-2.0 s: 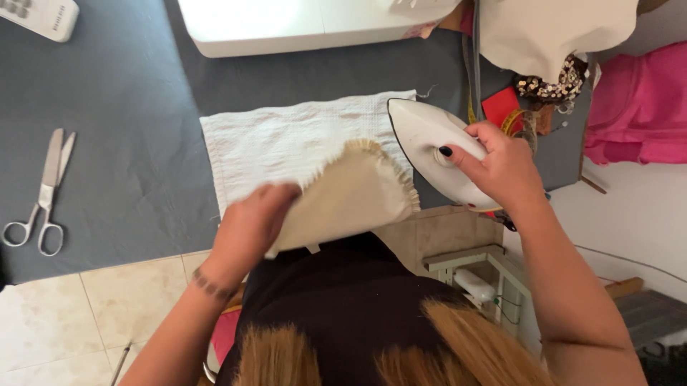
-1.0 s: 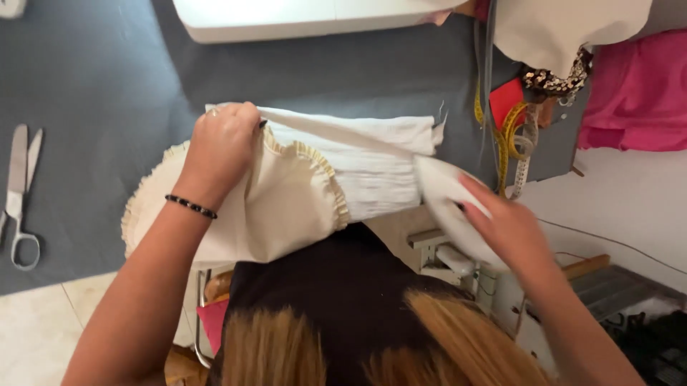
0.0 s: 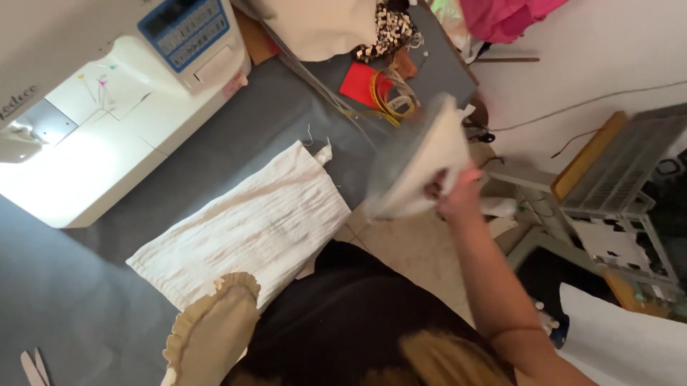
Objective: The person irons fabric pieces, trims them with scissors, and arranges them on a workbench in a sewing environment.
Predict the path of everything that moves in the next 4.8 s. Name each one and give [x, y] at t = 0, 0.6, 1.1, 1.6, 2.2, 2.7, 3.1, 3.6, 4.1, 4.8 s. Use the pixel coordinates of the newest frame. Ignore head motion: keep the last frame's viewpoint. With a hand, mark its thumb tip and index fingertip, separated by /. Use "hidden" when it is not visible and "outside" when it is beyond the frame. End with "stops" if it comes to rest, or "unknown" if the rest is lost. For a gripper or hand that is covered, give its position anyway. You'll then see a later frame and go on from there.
white clothes iron: [421, 163] [344, 161] [351, 161] stops
round cream fabric piece with ruffled edge: [213, 338] [212, 361] outside [180, 362] [237, 268] [232, 268] [223, 253] [227, 242] [229, 240] [265, 274]
left hand: [233, 305]/[214, 293] [244, 301]/[241, 297] outside outside [248, 379]/[238, 376] [230, 385]/[224, 383] [232, 372]/[218, 366] [208, 357]/[198, 365] [155, 310]/[149, 311] [192, 362]/[194, 355]
right hand: [451, 161]/[436, 155] [344, 189]/[370, 163] [269, 313]/[253, 271] [311, 345]/[305, 346] [335, 251]/[324, 248] [326, 257]/[314, 255] [315, 254]/[305, 253] [324, 235]/[335, 235] [321, 215]/[328, 212] [359, 236]/[361, 238]

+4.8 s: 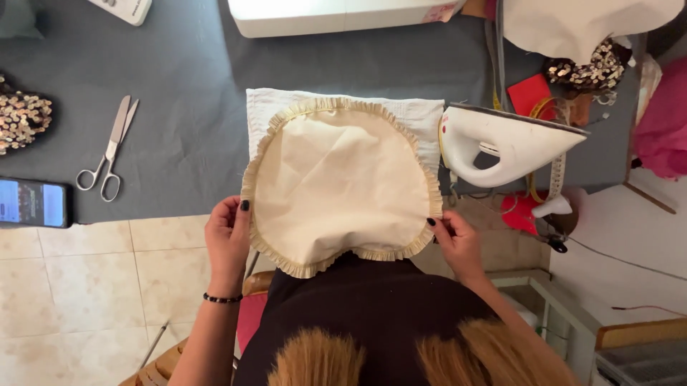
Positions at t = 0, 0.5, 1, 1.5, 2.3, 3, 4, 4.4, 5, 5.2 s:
round cream fabric piece with ruffled edge: [341, 184] [339, 192] [324, 192] [317, 189] [306, 191] [316, 190] [330, 179] [339, 184] [348, 187] [346, 185]
left hand: [243, 201]/[247, 198] [245, 220]/[250, 217] [241, 219]/[245, 216] [250, 222]/[237, 210] [238, 205]/[233, 201] [251, 167]/[241, 170] [323, 187]/[328, 143] [354, 187]/[371, 146] stops
right hand: [433, 219]/[432, 223] [433, 217]/[430, 214] [399, 217]/[406, 202] [398, 218]/[423, 211] [376, 197]/[382, 182] [401, 164]/[400, 170] [358, 201]/[371, 161] [393, 203]/[400, 188] [419, 201]/[414, 199] [420, 202]/[417, 206]

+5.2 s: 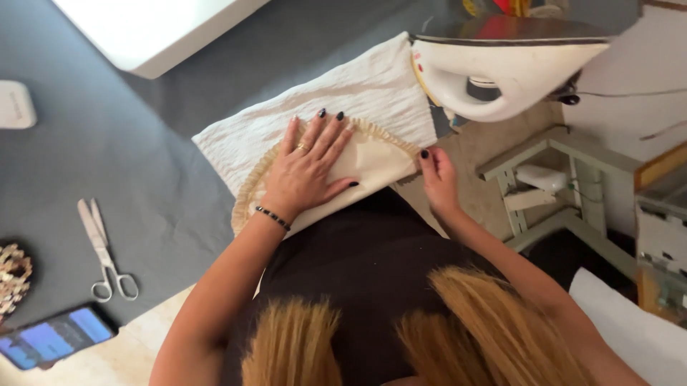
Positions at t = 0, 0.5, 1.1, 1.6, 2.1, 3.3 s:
white clothes iron: [499, 72] [499, 72] [499, 72] [495, 64] [452, 49] [510, 33]
round cream fabric piece with ruffled edge: [343, 172] [344, 174] [330, 175] [320, 175] stops
left hand: [357, 180]/[353, 127] [351, 178]/[348, 127] [291, 202]/[271, 152] [275, 183]/[268, 156] [270, 168]/[248, 139] [261, 170]/[244, 138]
right hand: [425, 151]/[423, 155] [358, 181]/[367, 127] [384, 177]/[385, 134] [468, 112]/[482, 98] [506, 48]/[505, 34] [544, 48]/[517, 63]

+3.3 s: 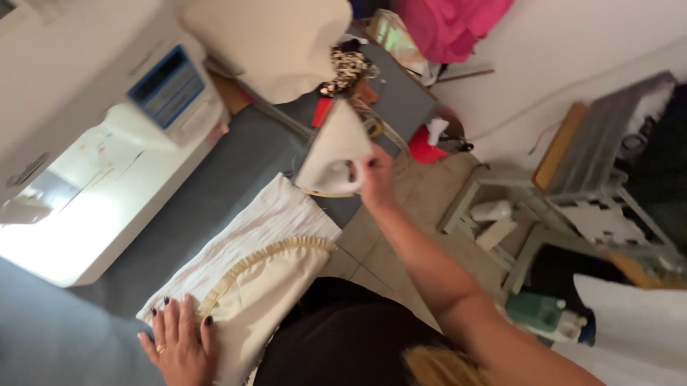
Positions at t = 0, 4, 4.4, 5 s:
coiled yellow and white measuring tape: [370, 123] outside outside outside
right hand: [362, 152]/[355, 165] [266, 4]/outside [342, 117]/[333, 103] [342, 113]/[352, 113]

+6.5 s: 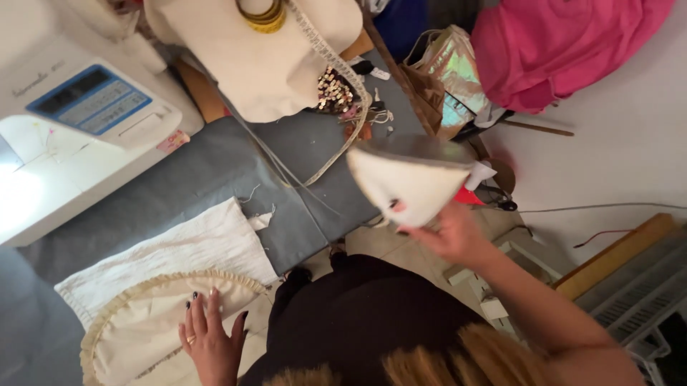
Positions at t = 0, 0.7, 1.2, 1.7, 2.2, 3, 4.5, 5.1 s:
white clothes iron: [408, 182] [423, 162] [413, 165] stops
round cream fabric piece with ruffled edge: [166, 324] [160, 329] [159, 323] [140, 338] [181, 362] [188, 299] [206, 291] [174, 339]
left hand: [241, 314]/[213, 294] [237, 313]/[213, 295] [146, 354]/[123, 344] [86, 364]/[77, 371] [120, 384]/[121, 384] [148, 282]/[136, 284] [162, 321]/[146, 324] [150, 364]/[159, 356]
right hand: [402, 230]/[399, 206] [418, 212]/[434, 206] [269, 270]/[269, 263] [185, 291]/[185, 284] [253, 323]/[253, 319] [273, 257]/[282, 256] [234, 194]/[229, 174] [261, 287]/[259, 281]

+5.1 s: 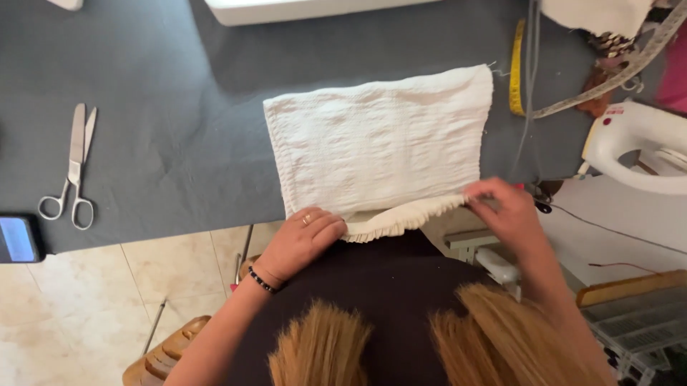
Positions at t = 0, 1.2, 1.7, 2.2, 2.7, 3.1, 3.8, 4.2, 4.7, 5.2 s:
white clothes iron: [642, 148] [642, 148] [642, 148] [642, 148] [642, 148] [642, 148] [642, 148] [642, 148] [642, 148] [669, 153]
round cream fabric piece with ruffled edge: [397, 219] [406, 236] [388, 182] [390, 182] [401, 172] [414, 170] [410, 175] [419, 177] [430, 175] [430, 175]
left hand: [342, 229]/[347, 224] [336, 236]/[333, 227] [337, 172]/[316, 165] [348, 218]/[352, 171] [397, 193]/[395, 136] [400, 182]/[393, 131] [367, 192]/[364, 138] [417, 185]/[427, 135] [415, 193]/[427, 135] [411, 194]/[425, 136]
right hand: [464, 200]/[466, 194] [492, 227]/[489, 226] [449, 131]/[458, 131] [380, 206]/[390, 147] [385, 201]/[408, 136] [414, 185]/[449, 132] [427, 189]/[466, 137] [403, 195]/[430, 142] [590, 191]/[616, 205] [639, 168]/[657, 177]

